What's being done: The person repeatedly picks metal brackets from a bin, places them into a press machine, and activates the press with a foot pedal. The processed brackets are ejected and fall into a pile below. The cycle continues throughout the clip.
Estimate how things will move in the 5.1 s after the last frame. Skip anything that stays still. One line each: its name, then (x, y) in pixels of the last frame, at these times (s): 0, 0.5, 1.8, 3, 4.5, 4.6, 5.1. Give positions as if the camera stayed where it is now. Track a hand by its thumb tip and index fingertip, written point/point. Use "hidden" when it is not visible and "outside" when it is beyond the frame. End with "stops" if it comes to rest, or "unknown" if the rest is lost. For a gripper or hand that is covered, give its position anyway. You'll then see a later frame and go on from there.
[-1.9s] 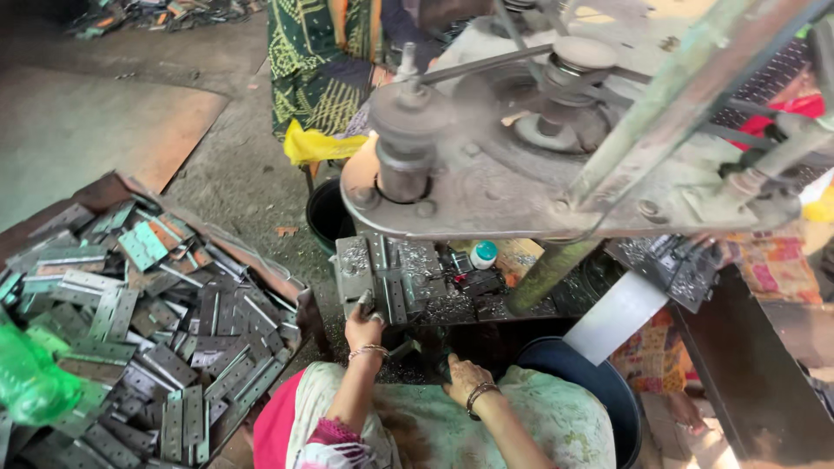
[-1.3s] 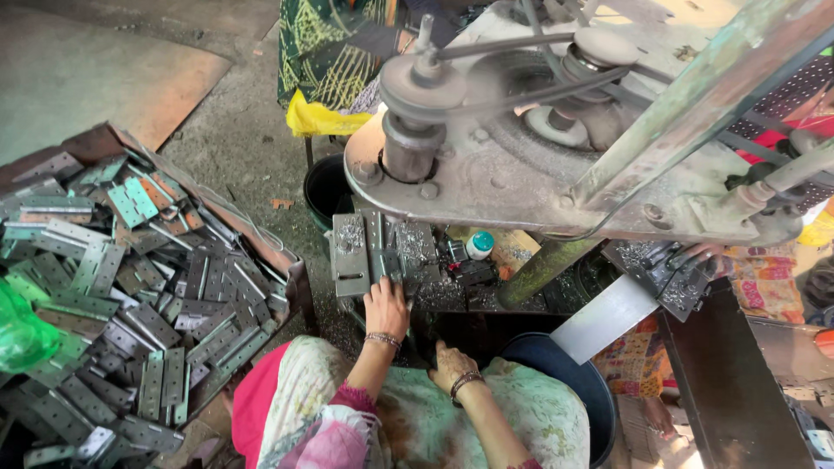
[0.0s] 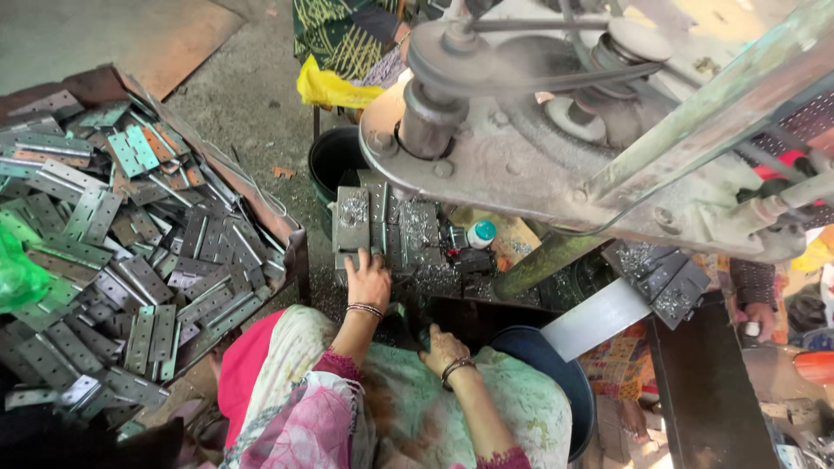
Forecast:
steel hinge bracket: (386, 227) (387, 218) (387, 215) (391, 221) (416, 249) (398, 256) (387, 240)
press lever handle: (420, 334) (419, 348) (419, 348) (422, 350) (435, 358) (435, 358) (418, 334)
left hand: (388, 274)/(381, 270) (385, 270)/(381, 265) (386, 254)/(382, 253) (386, 229)/(383, 225) (379, 256)/(376, 237) (364, 258)/(364, 230) (389, 272)/(382, 266)
right hand: (419, 355)/(434, 332) (415, 365)/(427, 337) (416, 365)/(430, 341) (419, 376)/(432, 348) (428, 264)/(438, 249) (417, 275)/(421, 254) (415, 346)/(427, 314)

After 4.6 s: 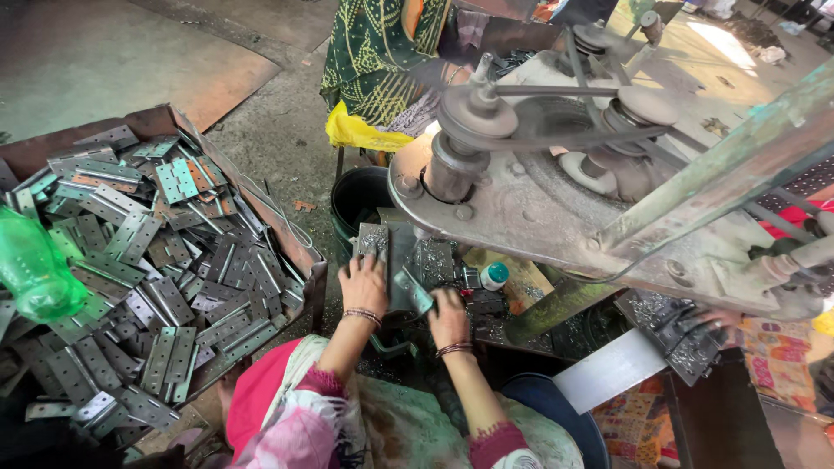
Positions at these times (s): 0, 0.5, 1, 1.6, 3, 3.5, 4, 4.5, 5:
steel hinge bracket: (413, 292) (403, 275) (404, 269) (406, 261) (405, 241) (234, 315) stops
steel hinge bracket: hidden hidden hidden hidden hidden (151, 397) (154, 397) (153, 391) (162, 383)
press lever handle: (443, 397) (430, 372) (433, 387) (432, 388) (430, 384) (437, 358) stops
left hand: (380, 292)/(382, 265) (403, 307)/(396, 301) (404, 298)/(397, 292) (402, 288)/(399, 279) (405, 281)/(405, 269) (252, 328)/(245, 313) (192, 404)/(147, 402) (201, 391)/(158, 387) (209, 380)/(164, 377)
right hand: (431, 311)/(436, 291) (426, 384)/(439, 352) (431, 407)/(444, 378) (428, 407)/(443, 378) (431, 409)/(446, 378) (444, 381)/(458, 356) stops

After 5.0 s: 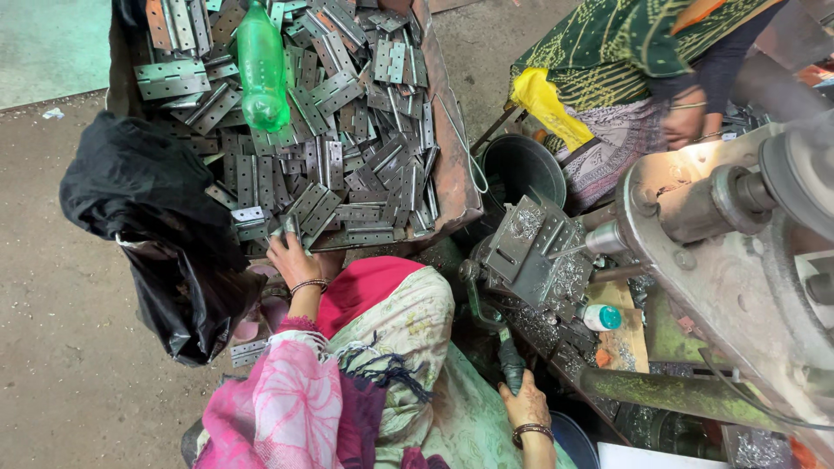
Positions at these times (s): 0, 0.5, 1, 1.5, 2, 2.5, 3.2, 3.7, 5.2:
steel hinge bracket: (287, 232) (313, 227) (333, 216) (525, 274) (536, 245) (536, 248) (545, 237) (541, 245) (529, 267)
press lever handle: (511, 365) (510, 364) (505, 364) (505, 370) (499, 371) stops
left hand: (316, 252)/(290, 228) (313, 250)/(324, 224) (338, 230)/(316, 203) (508, 315)/(520, 290) (514, 289)/(509, 277) (505, 285)/(507, 276) (517, 265)/(517, 256) (524, 261)/(526, 251) (502, 305)/(515, 274)
right hand: (501, 384)/(523, 372) (500, 385)/(523, 372) (491, 387)/(513, 375) (484, 383)/(507, 375) (474, 388)/(497, 377) stops

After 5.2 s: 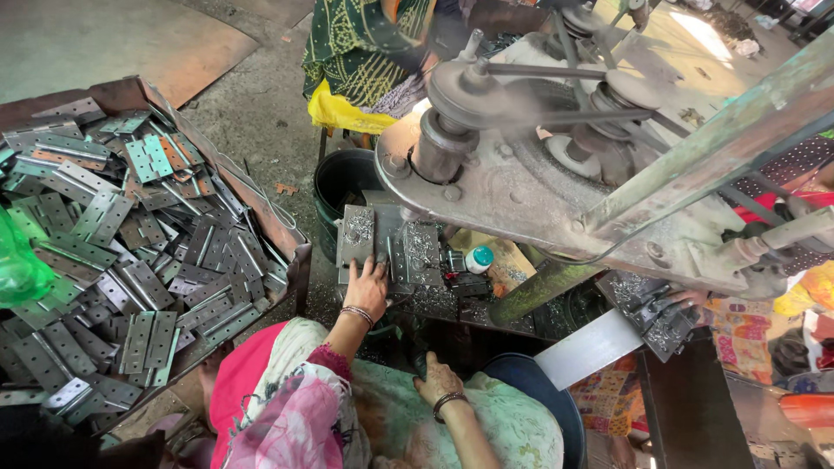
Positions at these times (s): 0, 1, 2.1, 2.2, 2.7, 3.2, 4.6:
steel hinge bracket: (390, 255) (421, 273) (387, 254) (387, 251) (389, 244) (389, 235) (208, 309)
press lever handle: (420, 361) (437, 385) (415, 373) (417, 366) (415, 374) (416, 370) (426, 343)
left hand: (389, 300)/(385, 268) (393, 273)/(391, 257) (382, 287)/(380, 278) (382, 283)/(379, 272) (382, 273)/(378, 266) (383, 260)/(381, 247) (213, 325)/(199, 303)
right hand: (415, 381)/(430, 362) (435, 286)/(444, 274) (410, 390)/(425, 362) (413, 386)/(430, 358) (408, 392)/(425, 366) (412, 391)/(429, 363) (428, 365)/(441, 344)

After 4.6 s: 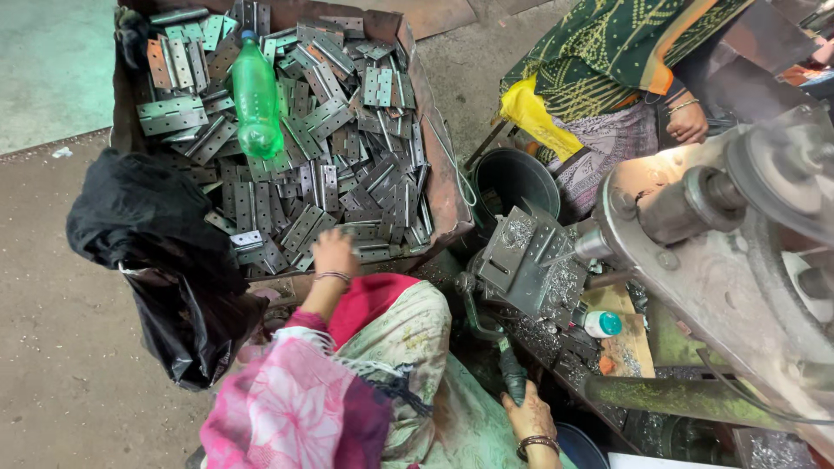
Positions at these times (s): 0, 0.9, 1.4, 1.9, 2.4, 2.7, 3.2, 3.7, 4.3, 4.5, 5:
steel hinge bracket: (284, 198) (288, 211) (372, 210) (521, 273) (513, 271) (513, 268) (526, 264) (534, 263) (535, 265) (539, 260) (541, 254)
press lever handle: (512, 374) (518, 380) (506, 379) (550, 427) (550, 427) (550, 427) (550, 427) (503, 391) (503, 400) (483, 400) (487, 406)
left hand: (352, 249)/(351, 226) (295, 232)/(294, 213) (368, 227)/(366, 197) (498, 289)/(507, 259) (487, 311)/(490, 292) (485, 302)/(484, 291) (495, 307)/(493, 297) (502, 312)/(500, 303) (504, 315)/(505, 303) (502, 315)/(501, 305) (510, 301)/(507, 292)
right hand: (503, 394)/(523, 383) (508, 401)/(529, 388) (497, 397)/(521, 382) outside outside/(491, 454) outside/(496, 456) outside (490, 416)/(521, 389) (493, 428)/(519, 402) (485, 430)/(498, 403) (479, 436)/(507, 404)

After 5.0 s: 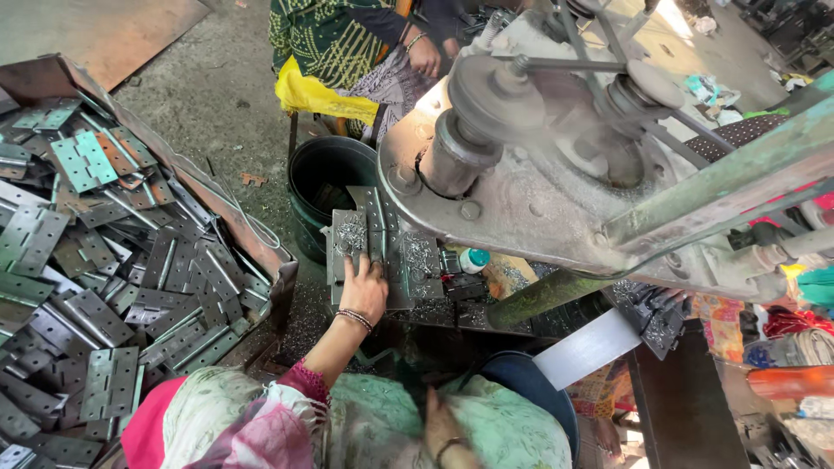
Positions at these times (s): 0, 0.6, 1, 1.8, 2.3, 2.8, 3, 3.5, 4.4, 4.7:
steel hinge bracket: (382, 232) (383, 244) (383, 242) (385, 236) (382, 241) (382, 275) (386, 278) (422, 289) (386, 265) (386, 264)
press lever handle: (418, 391) (417, 392) (427, 386) (417, 390) (430, 385) (426, 383) (426, 382) (445, 396) (431, 399) (438, 382)
left hand: (381, 291)/(376, 283) (378, 277)/(372, 269) (383, 279)/(375, 259) (385, 270)/(375, 257) (383, 275)/(372, 265) (377, 323)/(376, 305) (381, 313)/(382, 295) (384, 288)/(388, 272) (393, 300)/(379, 289) (393, 298)/(379, 284)
right hand: (426, 422)/(433, 376) (434, 420)/(434, 374) (443, 415)/(442, 371) (431, 429)/(435, 374) (437, 415)/(441, 371) (434, 414)/(440, 369) (427, 408)/(441, 368) (430, 303)/(436, 288) (427, 416)/(443, 390) (447, 411)/(457, 377)

